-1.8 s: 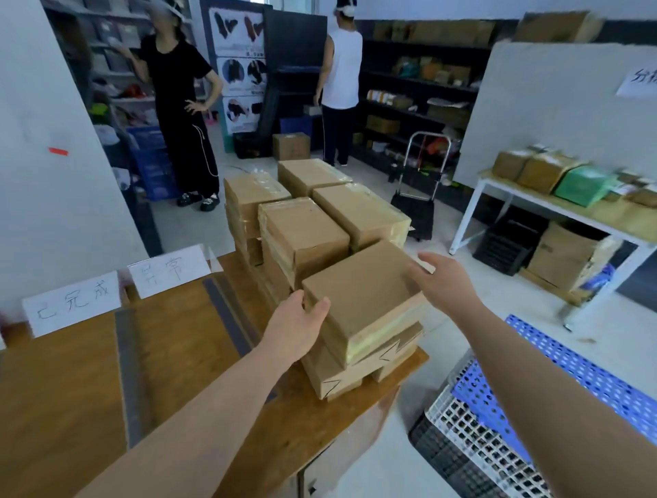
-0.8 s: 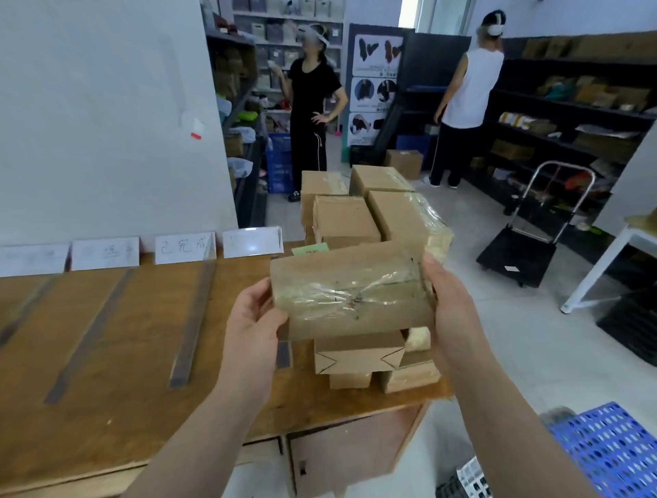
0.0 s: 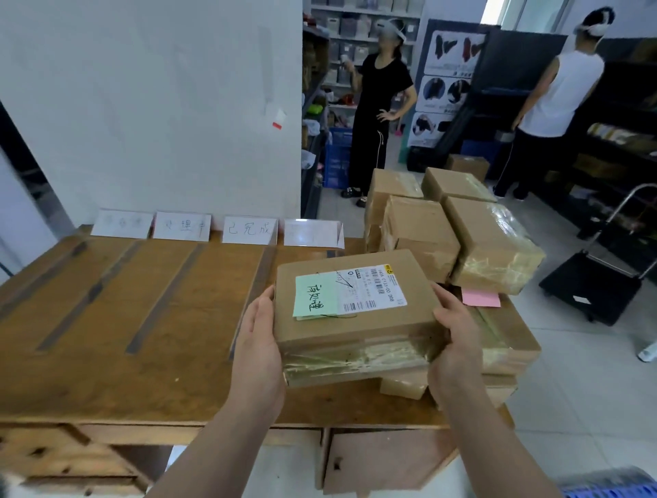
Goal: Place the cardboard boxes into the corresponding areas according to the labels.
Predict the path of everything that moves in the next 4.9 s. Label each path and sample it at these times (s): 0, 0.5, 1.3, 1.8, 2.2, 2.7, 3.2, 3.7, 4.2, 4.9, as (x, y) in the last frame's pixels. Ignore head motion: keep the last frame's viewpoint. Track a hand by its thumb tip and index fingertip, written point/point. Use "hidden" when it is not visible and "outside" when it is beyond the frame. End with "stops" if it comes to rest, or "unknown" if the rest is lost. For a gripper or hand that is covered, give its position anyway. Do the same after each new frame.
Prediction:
taped cardboard box with green 待处理 note: (356, 316) (282, 290) (128, 239) (100, 226) (122, 249) (143, 266) (143, 268) (131, 261) (119, 250) (119, 250)
left hand: (267, 296)/(280, 281) (152, 253)/(190, 270) outside outside (13, 218)/(24, 219) (49, 241)/(58, 240) (52, 246)/(57, 242) (38, 226)/(37, 221) (61, 200)/(74, 189) (241, 261)/(255, 240)
right hand: (433, 314)/(420, 284) (301, 254)/(291, 236) (55, 202)/(90, 200) (55, 190)/(45, 196) (78, 215)/(72, 217) (100, 233)/(108, 237) (106, 238)/(115, 239) (85, 221)/(87, 227) (101, 216)/(122, 207) (285, 293)/(315, 283)

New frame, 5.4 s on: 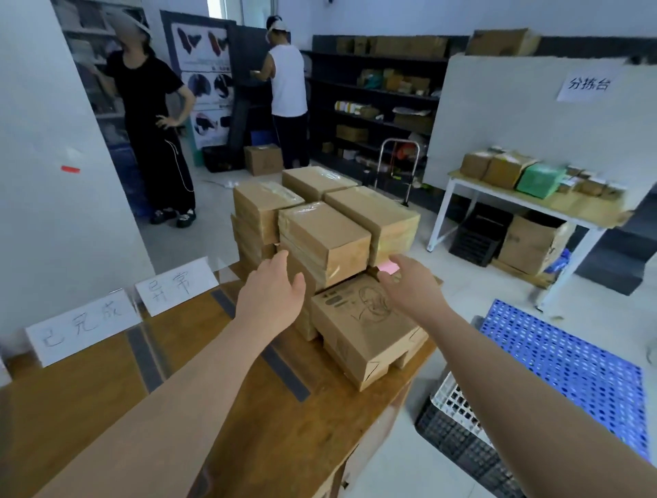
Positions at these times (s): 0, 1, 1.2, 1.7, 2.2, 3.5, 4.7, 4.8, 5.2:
taped cardboard box with green 待处理 note: (323, 241) (310, 259) (305, 265) (306, 252) (291, 256) outside outside outside outside
left hand: (302, 271)/(286, 247) (314, 242)/(309, 256) (308, 254)/(304, 263) (337, 236)/(320, 248) (323, 252)/(317, 250) outside outside outside outside
right hand: (382, 270)/(390, 258) (381, 236)/(369, 228) (377, 252)/(367, 254) (372, 229)/(363, 237) (360, 234)/(344, 250) outside outside outside outside

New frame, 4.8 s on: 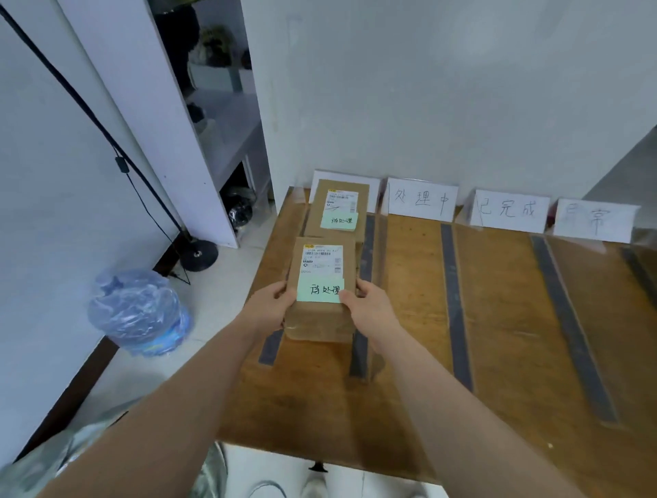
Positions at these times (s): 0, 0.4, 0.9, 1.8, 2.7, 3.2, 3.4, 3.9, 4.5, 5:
left hand: (297, 289)/(306, 289) (299, 301)/(302, 288) (296, 294)/(288, 279) outside outside outside outside outside outside outside
right hand: (342, 288)/(346, 276) (341, 304)/(344, 289) (341, 298)/(347, 286) outside outside outside outside outside outside outside

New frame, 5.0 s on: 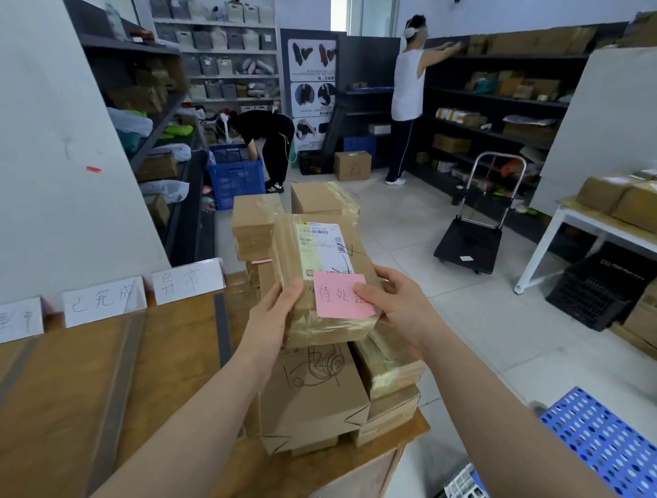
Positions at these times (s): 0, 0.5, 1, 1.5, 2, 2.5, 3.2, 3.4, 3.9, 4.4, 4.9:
taped cardboard box with pink note: (323, 277) (243, 280) outside outside outside outside outside outside outside stops
left hand: (302, 280)/(308, 275) (200, 296)/(215, 294) outside outside outside outside outside outside outside outside outside
right hand: (357, 289)/(361, 268) (259, 286)/(272, 261) outside outside outside outside outside outside outside outside outside/(50, 368)

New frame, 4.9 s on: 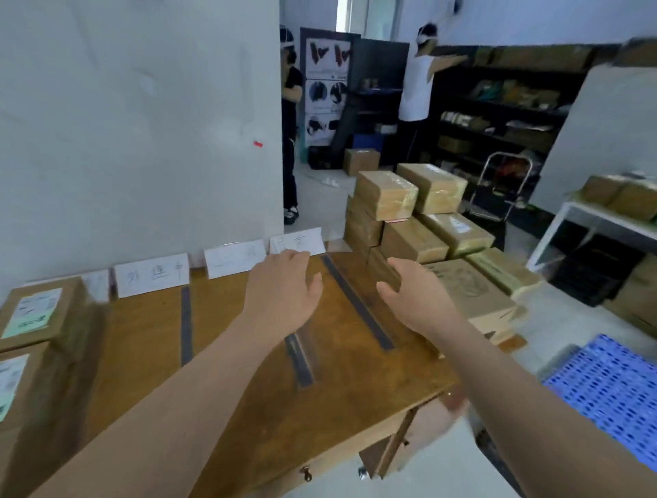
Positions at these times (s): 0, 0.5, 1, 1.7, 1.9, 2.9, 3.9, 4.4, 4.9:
cardboard box with headphone drawing and yellow note: (470, 296) (470, 296) (456, 299) (467, 265) (479, 253) (469, 279) (322, 275) (253, 289) (249, 301)
left hand: (321, 267)/(309, 254) (444, 275)/(431, 258) (464, 303)/(435, 289) (532, 267)/(457, 253) (545, 242)/(461, 241) (475, 269)/(471, 251) (317, 270)/(316, 270) (221, 274)/(227, 274) (228, 287)/(224, 284)
right hand: (379, 278)/(390, 252) (504, 290)/(508, 284) (506, 304)/(507, 311) (538, 281)/(532, 261) (555, 264)/(531, 246) (537, 268)/(527, 260) (374, 254)/(371, 247) (272, 264)/(274, 260) (262, 276)/(264, 273)

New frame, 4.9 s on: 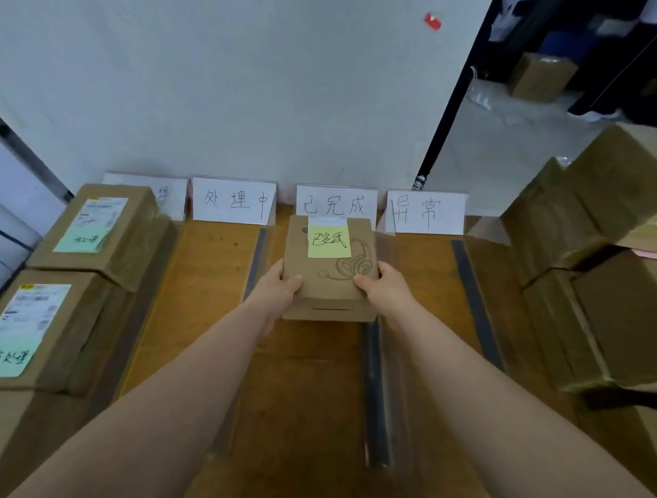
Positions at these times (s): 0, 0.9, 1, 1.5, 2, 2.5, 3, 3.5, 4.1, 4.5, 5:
cardboard box with headphone drawing and yellow note: (331, 267) (324, 260) (324, 258) (315, 249) stops
left hand: (303, 276)/(301, 264) (296, 263)/(290, 250) (300, 257)/(293, 242) (391, 303)/(390, 273) outside outside outside outside outside outside outside
right hand: (357, 273)/(361, 263) (347, 263)/(360, 248) (350, 259)/(360, 244) (439, 329)/(459, 293) outside outside outside outside outside outside outside

